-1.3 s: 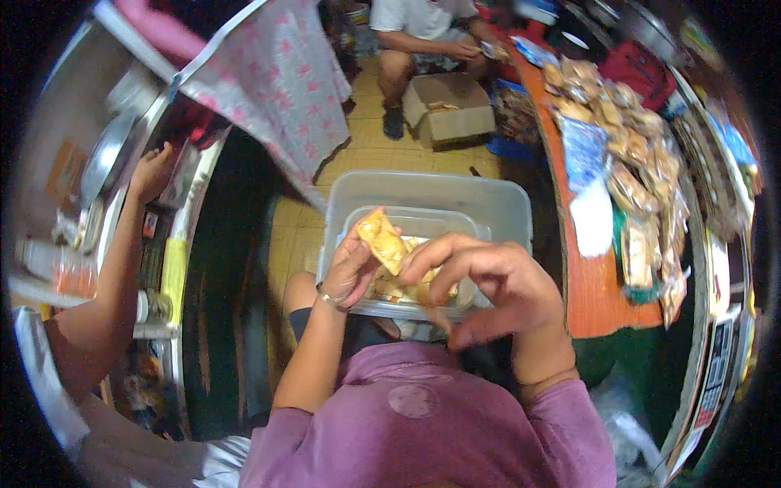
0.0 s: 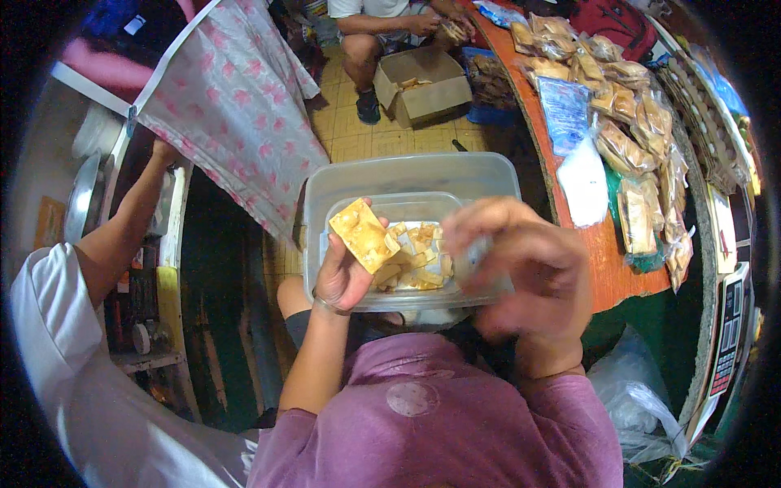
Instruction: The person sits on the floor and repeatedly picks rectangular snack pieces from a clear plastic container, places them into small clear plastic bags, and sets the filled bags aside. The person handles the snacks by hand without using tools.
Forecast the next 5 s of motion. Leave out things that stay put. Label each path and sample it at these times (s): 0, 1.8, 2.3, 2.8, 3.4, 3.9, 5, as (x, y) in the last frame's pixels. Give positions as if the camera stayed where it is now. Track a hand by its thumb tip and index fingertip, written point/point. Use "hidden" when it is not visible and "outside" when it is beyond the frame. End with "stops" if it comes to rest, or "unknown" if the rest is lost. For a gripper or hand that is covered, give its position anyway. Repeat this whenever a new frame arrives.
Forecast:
rectangular golden cracker: (364, 235) (380, 268) hidden hidden hidden hidden hidden
small clear plastic bag: hidden hidden (583, 183) (586, 189) (649, 245) (563, 209) (356, 252)
left hand: (324, 234)/(360, 203) (388, 246)/(389, 246) (406, 200)/(404, 214) (585, 230)/(595, 190) (583, 199)/(598, 191) (451, 191)/(463, 184) (345, 258)/(335, 251)
right hand: (475, 327)/(471, 289) (570, 455)/(571, 437) (591, 234)/(587, 214) (596, 226)/(600, 223) (701, 310)/(704, 308) (671, 211)/(668, 196) (369, 264)/(366, 247)

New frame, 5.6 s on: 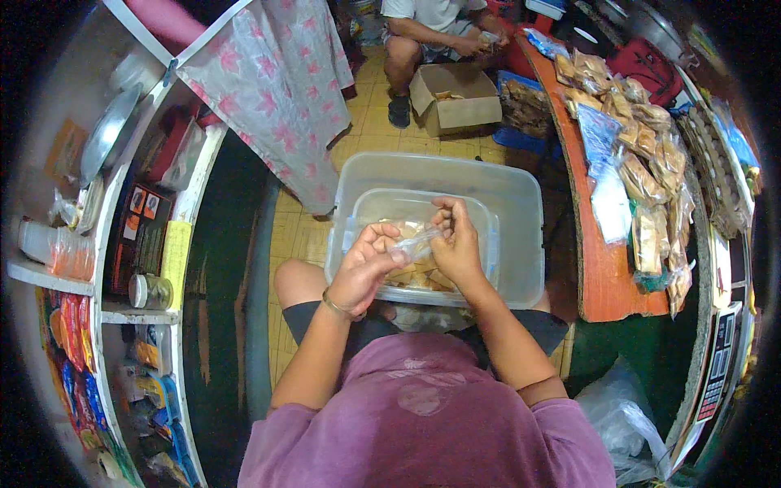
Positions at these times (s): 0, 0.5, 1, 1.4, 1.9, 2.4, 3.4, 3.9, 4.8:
small clear plastic bag: (415, 242) (428, 238) (420, 232) (399, 230) (398, 235) (420, 222) (418, 220) (415, 222) (382, 239)
left hand: (405, 257)/(396, 233) (415, 261)/(410, 237) (407, 247)/(400, 238) (372, 229)/(358, 218) (395, 240)/(378, 223) (415, 255)/(398, 238) (410, 257)/(393, 218) (397, 263)/(395, 238) (358, 282)/(367, 261)
right hand: (419, 236)/(426, 217) (431, 230)/(438, 212) (426, 229)/(437, 210) (422, 245)/(424, 223) (411, 250)/(418, 224) (440, 217)/(447, 199) (441, 219)/(446, 195) (451, 225)/(458, 211) (419, 268)/(399, 261)

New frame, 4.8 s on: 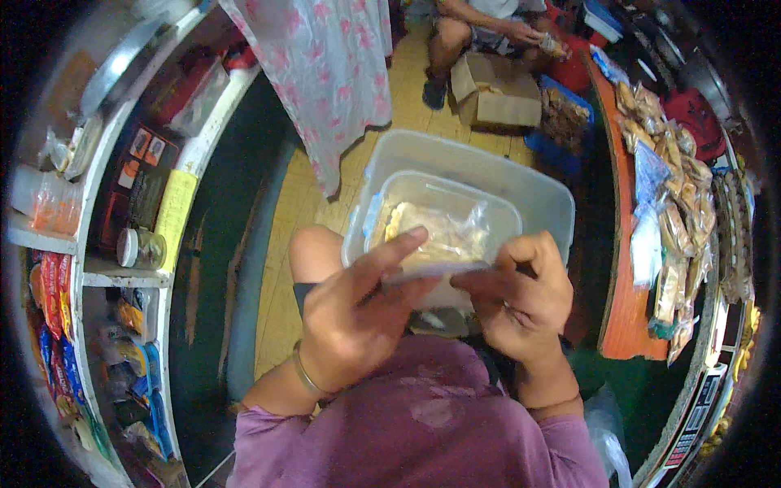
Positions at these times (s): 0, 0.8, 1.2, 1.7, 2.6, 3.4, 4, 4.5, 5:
small clear plastic bag: (444, 244) (317, 262) (323, 259) (325, 256) (328, 253) (330, 255) (334, 263) (324, 274) (321, 283)
rectangular golden cracker: hidden hidden hidden hidden (431, 235) (354, 270) (337, 260) (328, 267) (323, 274)
left hand: (406, 289)/(428, 270) (316, 289)/(312, 273) (323, 283)/(321, 271) (329, 279)/(327, 265) (333, 278)/(332, 266) (336, 277)/(325, 248) (358, 294)/(345, 262) (351, 308)/(348, 283) (359, 330)/(361, 307)
right hand: (477, 284)/(462, 275) (450, 243)/(443, 230) (445, 243)/(435, 232) (437, 242)/(439, 247) (438, 252)/(444, 233) (372, 291)/(382, 262) (359, 281)/(363, 254) (359, 290)/(337, 261) (358, 289)/(333, 271)

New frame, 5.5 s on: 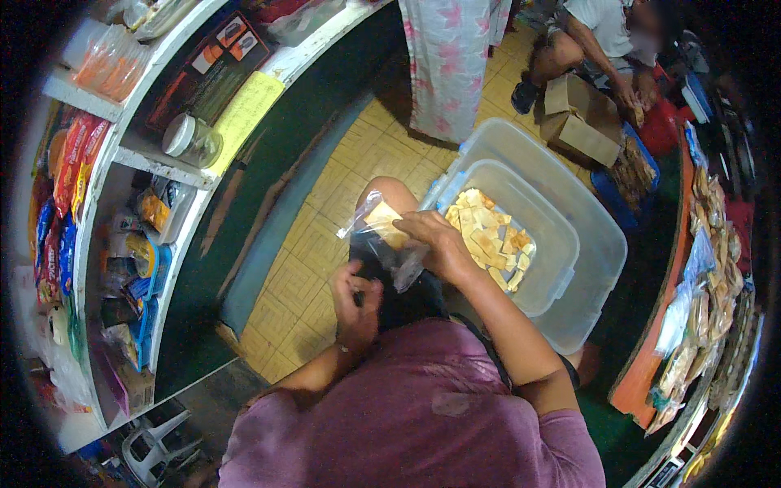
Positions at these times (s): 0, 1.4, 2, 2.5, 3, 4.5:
left hand: (374, 280)/(358, 255) (339, 251)/(339, 238) (334, 254)/(334, 241) (339, 254)/(339, 243) (343, 252)/(342, 241) (348, 254)/(346, 245)
right hand: (416, 251)/(401, 223) (506, 220)/(506, 213) (461, 232)/(452, 209) (484, 232)/(478, 225) (498, 251)/(497, 239) (475, 247)/(473, 230)

